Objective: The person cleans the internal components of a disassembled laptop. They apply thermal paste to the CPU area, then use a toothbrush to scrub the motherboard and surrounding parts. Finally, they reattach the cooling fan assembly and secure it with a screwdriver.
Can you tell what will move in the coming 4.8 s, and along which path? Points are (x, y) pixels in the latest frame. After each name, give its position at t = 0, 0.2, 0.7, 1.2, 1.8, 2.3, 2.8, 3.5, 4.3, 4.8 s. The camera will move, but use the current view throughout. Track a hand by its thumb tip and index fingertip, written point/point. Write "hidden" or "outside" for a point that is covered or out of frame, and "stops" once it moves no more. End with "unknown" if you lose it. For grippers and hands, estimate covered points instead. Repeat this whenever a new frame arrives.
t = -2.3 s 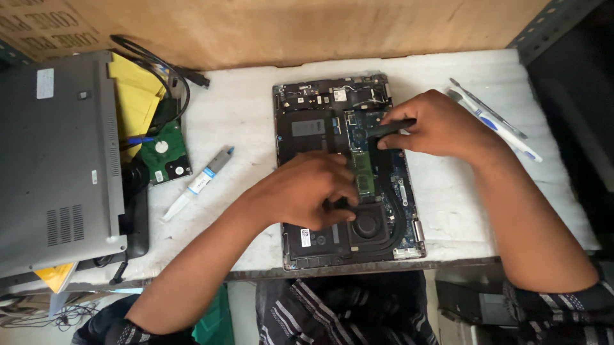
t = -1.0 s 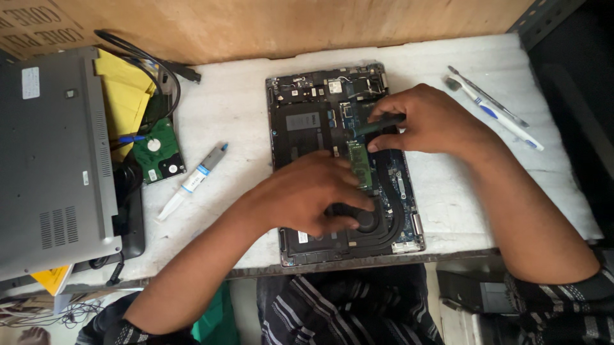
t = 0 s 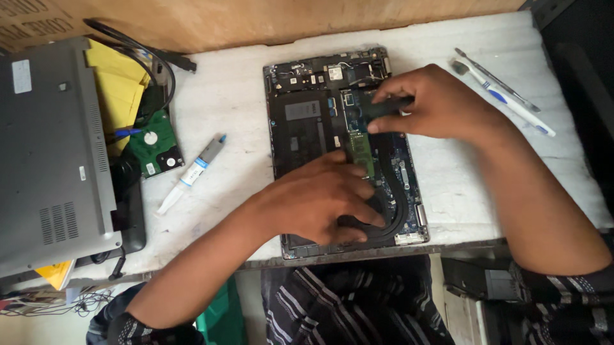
green-handled precision screwdriver: (382, 107) (392, 73) (473, 7) (435, 32) (414, 57) (404, 64) (404, 77) (407, 71) (402, 74) (401, 76)
left hand: (357, 247)/(380, 230) (357, 248)/(378, 231) (359, 200)/(373, 144) (365, 215)/(379, 138) stops
right hand: (376, 132)/(378, 110) (385, 93)/(379, 91) (463, 12)/(424, 29) (417, 53)/outside (399, 75)/outside (390, 81)/outside (400, 68)/(403, 21) (407, 67)/(410, 23) (407, 66)/(404, 26) (400, 65)/(399, 24)

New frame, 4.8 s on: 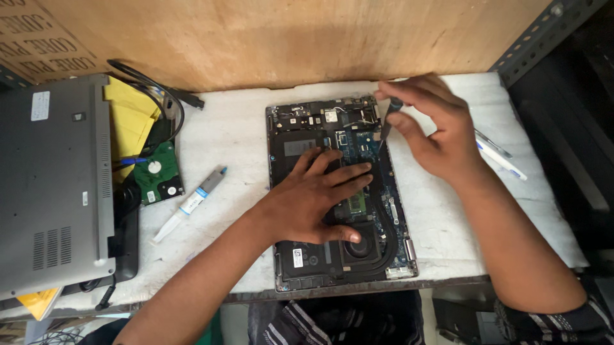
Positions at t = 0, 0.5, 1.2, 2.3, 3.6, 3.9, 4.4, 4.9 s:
green-handled precision screwdriver: (387, 127) (386, 133) (394, 125) (372, 164) (378, 172) stops
right hand: (386, 118)/(384, 88) (382, 121)/(382, 90) (396, 115)/(396, 80) (373, 155)/(361, 124) (378, 186)/(365, 152) (377, 190)/(363, 159) (381, 184)/(367, 155) (379, 183)/(364, 153)

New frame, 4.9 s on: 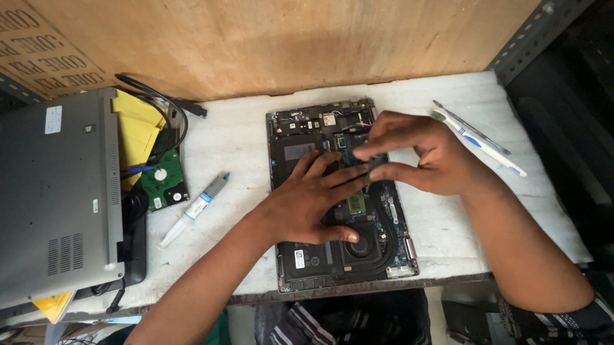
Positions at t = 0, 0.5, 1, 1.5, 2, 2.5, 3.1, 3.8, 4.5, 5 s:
green-handled precision screwdriver: (373, 170) (373, 170) (372, 171) (373, 171) (371, 171) (383, 127) (377, 129) (376, 129) (371, 137) (375, 132)
right hand: (374, 183)/(357, 154) (376, 183)/(360, 157) (377, 182)/(360, 160) (373, 184)/(357, 160) (380, 180)/(358, 155) (392, 121)/(388, 83) (380, 127)/(370, 94) (377, 130)/(368, 96) (370, 138)/(362, 107) (371, 132)/(371, 95)

